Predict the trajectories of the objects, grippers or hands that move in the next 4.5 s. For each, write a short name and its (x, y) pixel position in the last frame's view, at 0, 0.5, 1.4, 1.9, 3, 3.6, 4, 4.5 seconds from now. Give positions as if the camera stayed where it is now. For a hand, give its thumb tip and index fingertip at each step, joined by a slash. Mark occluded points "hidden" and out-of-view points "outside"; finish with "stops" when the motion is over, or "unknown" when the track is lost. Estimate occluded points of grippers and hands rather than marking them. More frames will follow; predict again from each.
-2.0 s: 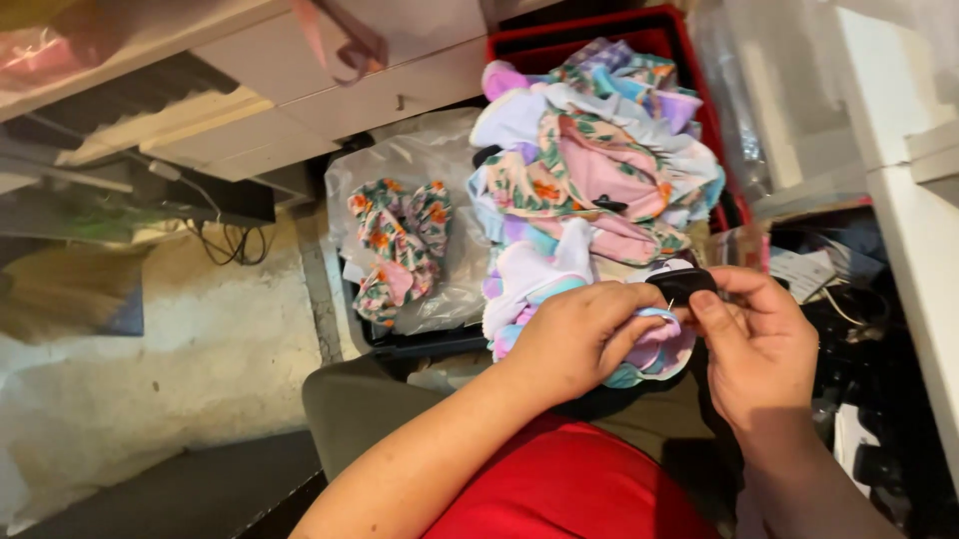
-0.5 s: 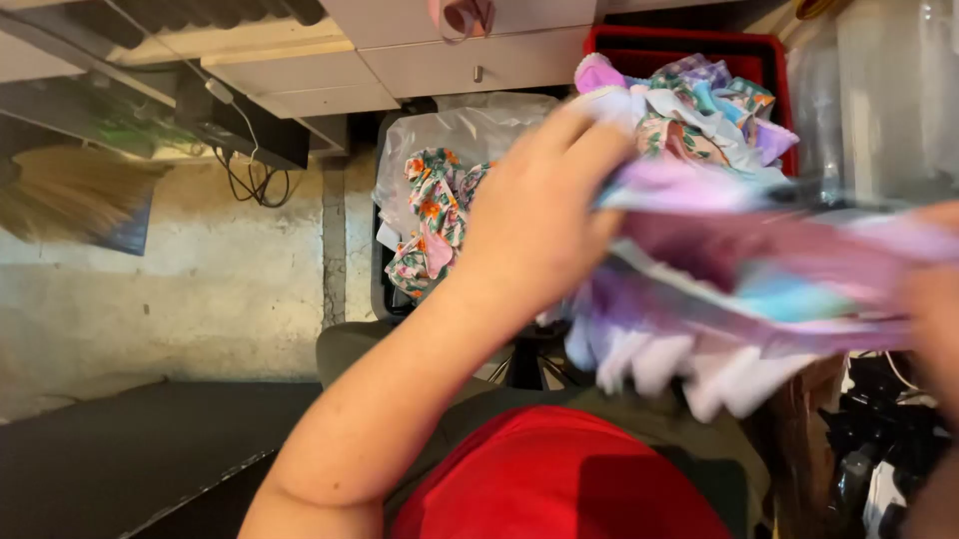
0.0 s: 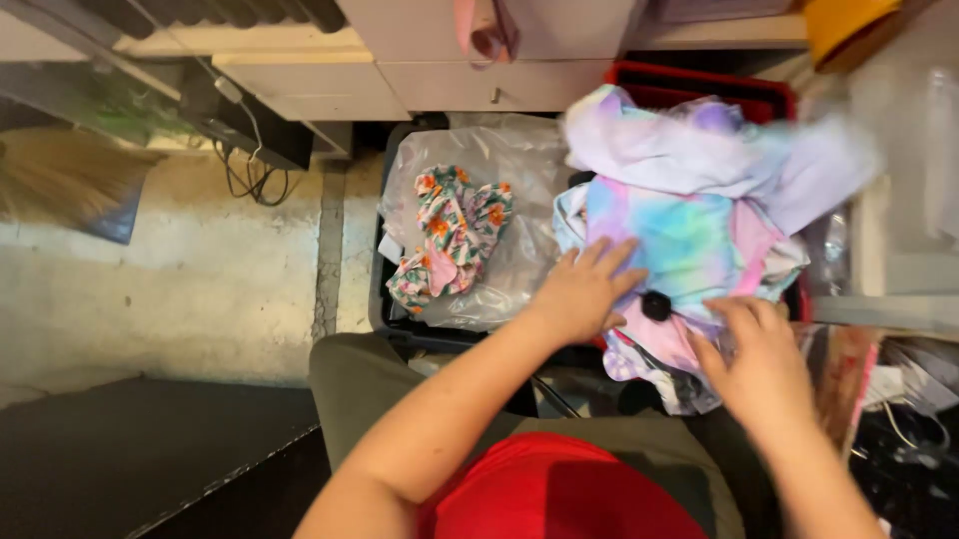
pastel tie-dye swimsuit: (682, 225) (678, 192) (686, 173) stops
floral bikini bottom: (479, 222) (473, 209) (515, 357) (643, 341) (717, 279) (674, 269) stops
left hand: (617, 313)/(640, 259) (494, 248)/(485, 226) (502, 344)/(468, 338) (490, 368)/(468, 339) (665, 257)/(679, 228) (782, 436)/(805, 429) (773, 429)/(799, 431) (779, 420)/(806, 422)
right hand: (698, 339)/(709, 301) (630, 266)/(665, 217) (552, 350)/(527, 307) (766, 472)/(747, 446) (863, 289)/(873, 239) (866, 455)/(869, 437) (828, 439)/(854, 419) (835, 428)/(848, 416)

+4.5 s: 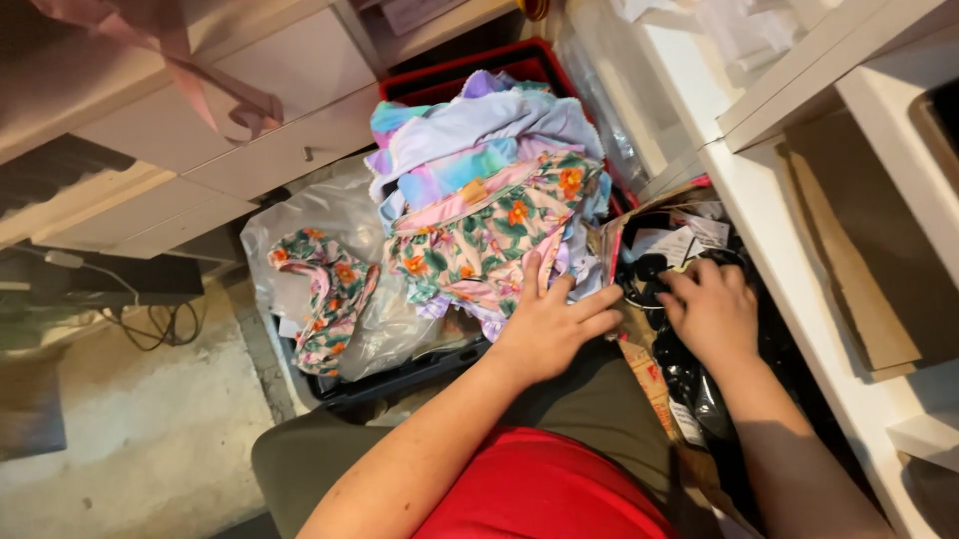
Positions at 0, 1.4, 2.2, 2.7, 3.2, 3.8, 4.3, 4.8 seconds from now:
floral bikini bottom: (491, 237) (491, 237) (491, 237) (503, 235) (513, 236) (514, 241) (445, 394) (468, 398)
left hand: (593, 320)/(614, 310) (587, 324)/(615, 309) (585, 333)/(620, 311) (448, 208)/(441, 189) (476, 200)/(473, 204) (473, 221)/(467, 221) (414, 355)/(430, 325) (370, 433)/(373, 410)
right hand: (673, 298)/(677, 283) (676, 278)/(687, 269) (693, 277)/(708, 275) (557, 247)/(559, 226) (521, 251)/(516, 237) (512, 240)/(502, 228) (465, 383)/(457, 385) (470, 421)/(444, 420)

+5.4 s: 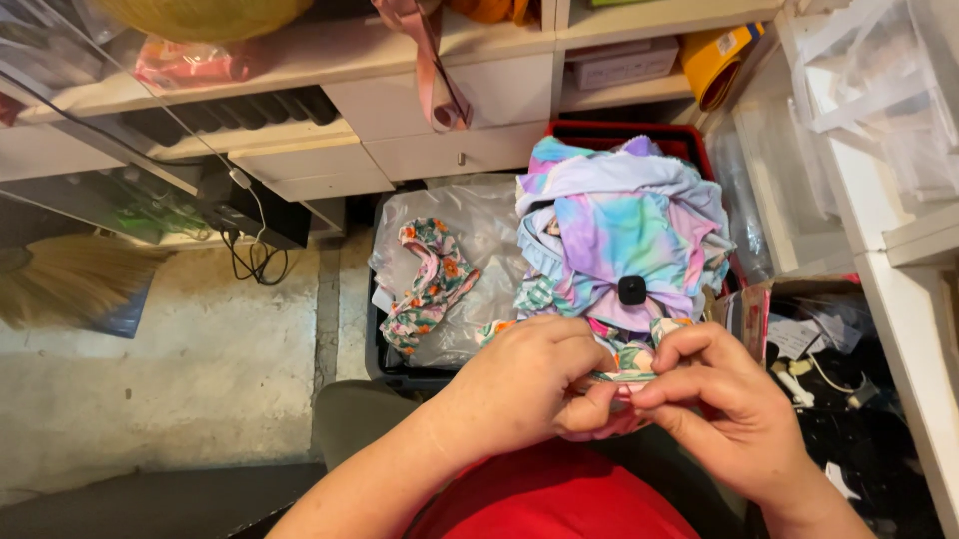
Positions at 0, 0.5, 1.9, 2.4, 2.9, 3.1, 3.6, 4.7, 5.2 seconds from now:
floral bikini bottom: (622, 382) (618, 384) (561, 365) (559, 335) (556, 321) (539, 333) (532, 355) (691, 362) (672, 354)
floral ruffled bikini top: (429, 281) (429, 281) (429, 281) (421, 288) (423, 284) (419, 280) (447, 249) (582, 248) (603, 249)
left hand: (605, 393)/(594, 379) (603, 387)/(601, 368) (526, 364)/(531, 346) (409, 323)/(400, 309) (392, 321)/(392, 321) (396, 301)/(395, 293) (406, 204)/(427, 209) (443, 197)/(443, 184) (574, 225)/(577, 200)
right hand: (649, 414)/(641, 402) (647, 403)/(635, 397) (558, 360)/(553, 344) (567, 315)/(539, 282) (554, 324)/(531, 300) (530, 335)/(514, 310) (532, 387)/(521, 367) (728, 332)/(704, 294) (702, 362)/(697, 348)

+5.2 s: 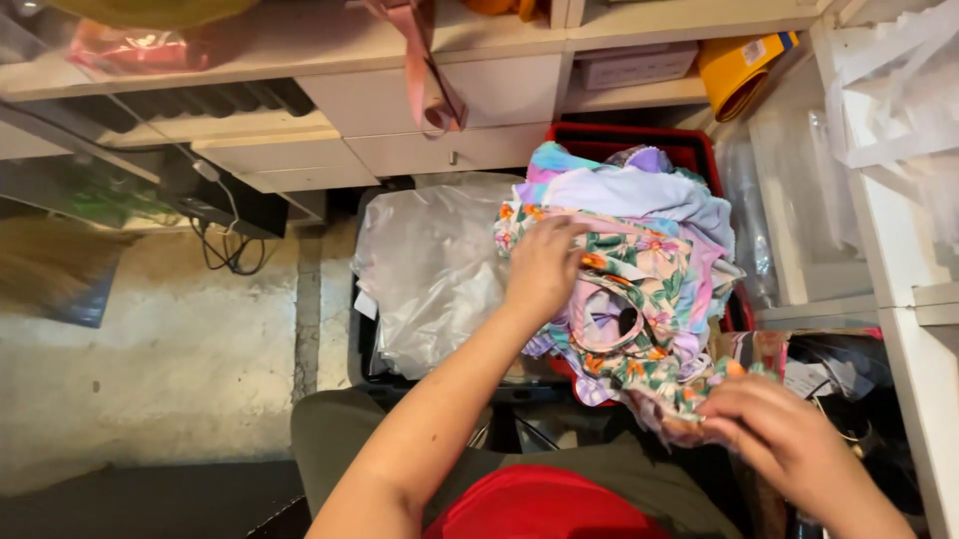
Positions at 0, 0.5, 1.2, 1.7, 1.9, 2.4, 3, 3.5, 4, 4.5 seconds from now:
floral bikini bottom: (674, 397) (626, 407) (633, 409) (717, 425) (692, 384) (654, 390) (628, 392) (603, 383) (642, 392) (735, 435)
floral ruffled bikini top: (607, 277) (613, 273) (597, 268) (589, 341) (612, 294) (625, 280) (618, 270) (634, 280) (634, 302) (627, 335)
left hand: (579, 257)/(583, 230) (592, 275)/(600, 246) (535, 221)/(554, 207) (503, 271)/(521, 251) (542, 199)/(528, 174) (567, 311)/(574, 304) (594, 323)/(606, 303) (629, 299)/(637, 282) (583, 226)/(598, 219) (520, 246)/(542, 259)
right hand: (712, 428)/(707, 412) (610, 415)/(607, 404) (643, 373)/(644, 365) (794, 388)/(789, 373) (749, 337)/(744, 322) (696, 411)/(690, 397) (639, 430)/(637, 423) (612, 401)/(604, 379) (706, 385)/(697, 347) (802, 383)/(799, 374)

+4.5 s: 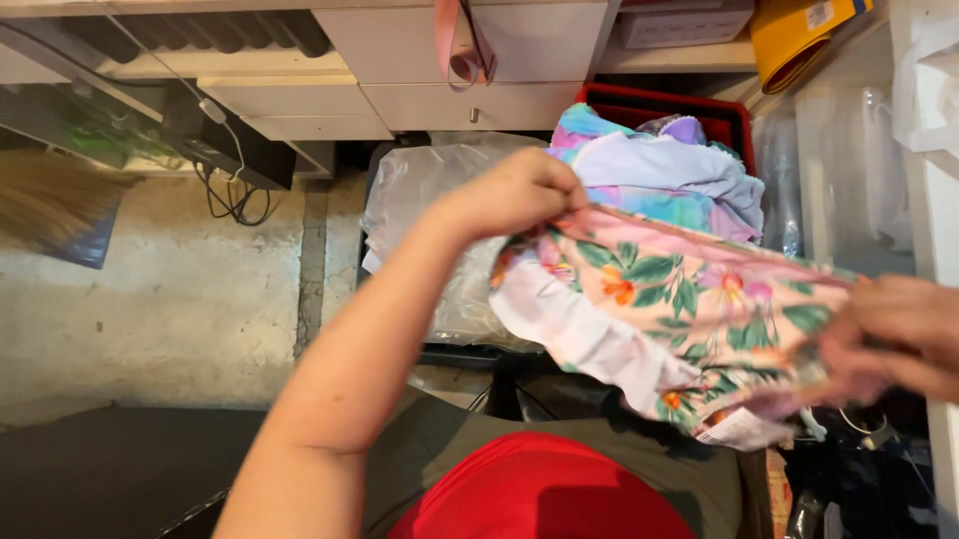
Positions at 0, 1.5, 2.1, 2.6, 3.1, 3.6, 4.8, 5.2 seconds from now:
floral bikini bottom: (757, 419) (650, 364) (649, 362) (692, 442) (710, 390) (660, 381) (649, 409) (653, 436)
floral ruffled bikini top: (667, 307) (640, 297) (624, 297) (663, 365) (604, 367) (594, 337) (654, 326) (653, 350)
left hand: (554, 207)/(576, 223) (649, 283)/(658, 279) (642, 257)/(678, 255) (611, 300)/(586, 297) (668, 356)/(661, 360) (653, 278)/(637, 288) (651, 379)/(662, 373) (644, 395)/(652, 397)
right hand: (836, 371)/(834, 362) (667, 329)/(663, 321) (658, 377)/(652, 366) (793, 418)/(784, 416) (747, 425)/(738, 429) (685, 422)/(677, 410) (695, 401)/(687, 385) (703, 443)/(697, 441)

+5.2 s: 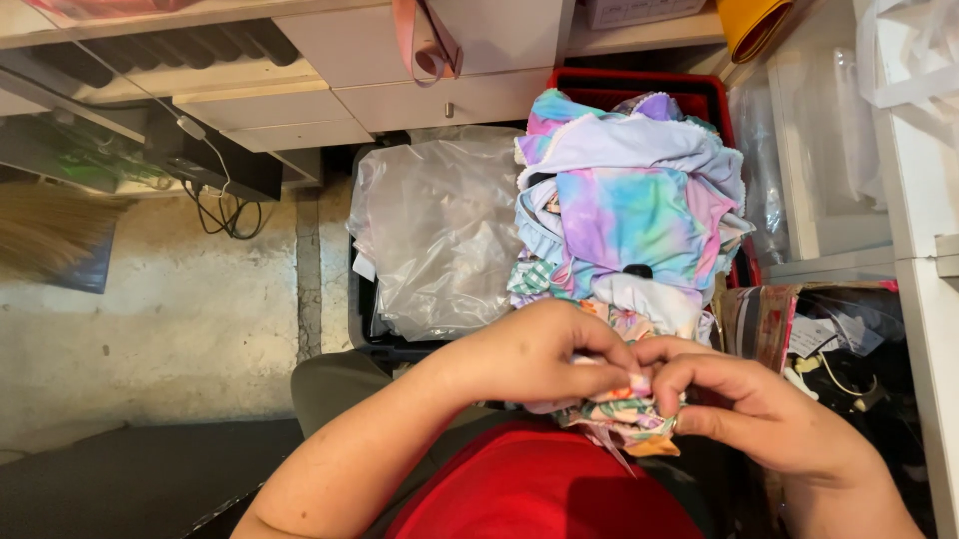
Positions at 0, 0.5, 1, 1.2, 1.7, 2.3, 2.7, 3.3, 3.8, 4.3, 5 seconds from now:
floral bikini bottom: (629, 422) (629, 408) (635, 381) (655, 363) (632, 388) (626, 411) (637, 407) (641, 405) (641, 401) (628, 392) (631, 389)
floral ruffled bikini top: (622, 337) (629, 334) (599, 324) (578, 317) (492, 221) (607, 321) (605, 314) (597, 315) (590, 316) (585, 308) (583, 318)
left hand: (612, 383)/(623, 384) (602, 371)/(599, 357) (601, 351)/(601, 360) (571, 295)/(604, 290) (595, 245)/(601, 210) (622, 362)/(632, 342) (640, 384)/(641, 374) (634, 381)/(637, 371) (640, 390)/(639, 363) (625, 356)/(613, 345) (625, 382)/(616, 357)
right hand: (678, 425)/(671, 424) (677, 409)/(668, 403) (677, 388)/(672, 378) (695, 399)/(693, 393) (684, 441)/(680, 430) (672, 409)/(665, 400) (675, 404)/(675, 389) (672, 405)/(669, 389) (660, 386)/(662, 370) (645, 368)/(647, 349) (642, 376)/(638, 344)

